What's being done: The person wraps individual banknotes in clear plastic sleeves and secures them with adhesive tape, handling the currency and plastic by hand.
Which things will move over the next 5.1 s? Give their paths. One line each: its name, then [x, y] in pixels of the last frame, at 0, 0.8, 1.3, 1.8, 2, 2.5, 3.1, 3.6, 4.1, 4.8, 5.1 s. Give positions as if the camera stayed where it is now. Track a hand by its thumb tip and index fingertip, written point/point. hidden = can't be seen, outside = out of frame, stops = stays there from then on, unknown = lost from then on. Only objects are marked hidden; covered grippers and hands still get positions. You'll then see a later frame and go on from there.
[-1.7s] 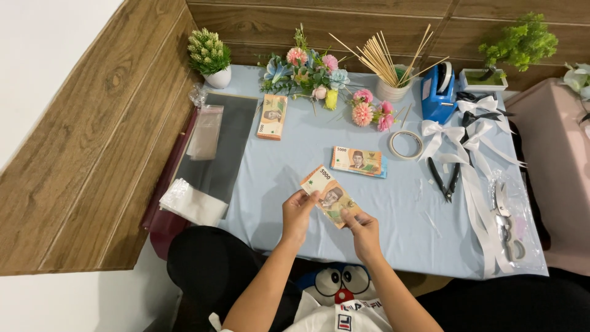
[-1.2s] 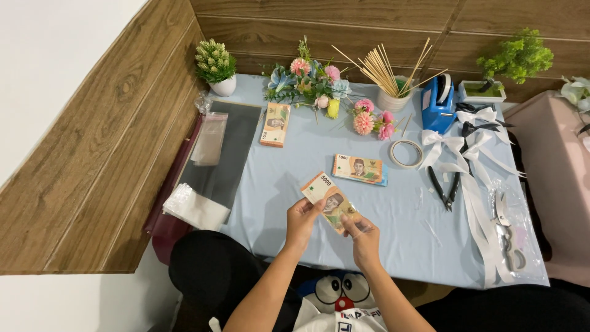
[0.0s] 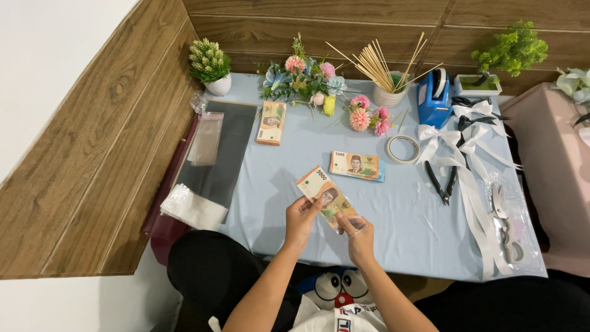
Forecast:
5000 rupiah banknote in clear sleeve: [327, 198] [326, 197] [332, 203] [331, 219] [334, 217] [339, 221] [341, 218] [341, 213] [341, 215] [345, 231] [347, 225]
left hand: [326, 198]/[324, 196] [326, 197]/[325, 196] [307, 191]/[283, 175] [330, 216]/[327, 214] [334, 218]/[331, 210] [328, 207]/[330, 201] [333, 208]/[333, 204] [333, 207]/[332, 206] [334, 209]/[331, 208] [332, 203]/[329, 201] [340, 219]/[337, 213]
right hand: [338, 215]/[342, 225] [338, 212]/[341, 222] [349, 213]/[353, 217] [387, 191]/[357, 193] [346, 212]/[356, 188] [344, 214]/[347, 200] [350, 211]/[351, 203] [352, 209]/[353, 204] [354, 210]/[354, 208] [350, 218]/[352, 217] [354, 212]/[357, 213]

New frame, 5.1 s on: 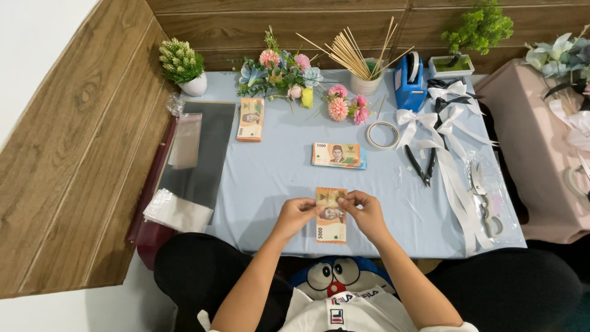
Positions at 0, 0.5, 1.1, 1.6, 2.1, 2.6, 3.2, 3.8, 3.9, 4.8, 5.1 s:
5000 rupiah banknote in clear sleeve: [331, 215] [325, 207] [245, 141] [251, 122] stops
left hand: [324, 209]/[321, 203] [315, 204]/[314, 202] [233, 141]/[231, 138] [241, 119]/[235, 116] [243, 121]/[238, 119] [268, 118]/[236, 107] [267, 124]/[240, 109] [269, 123]/[238, 106] [269, 121]/[237, 104] [194, 163]/[185, 160] [197, 158]/[189, 163]
right hand: [337, 202]/[340, 202] [340, 200]/[341, 194] [379, 185]/[379, 185] stops

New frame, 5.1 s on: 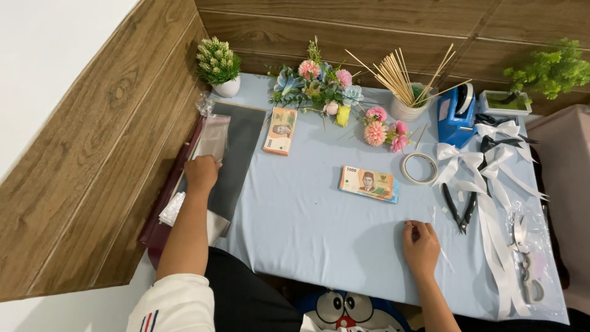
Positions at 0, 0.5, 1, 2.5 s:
empty clear plastic sleeve: [212, 140] [215, 143] [210, 146] [361, 249]
left hand: [220, 163]/[212, 167] [227, 169]/[214, 168] [214, 154]/[210, 155] [365, 250]/[367, 237]
right hand: [410, 226]/[407, 224] [410, 226]/[407, 225] [410, 225]/[410, 225] [379, 253]/[369, 236]

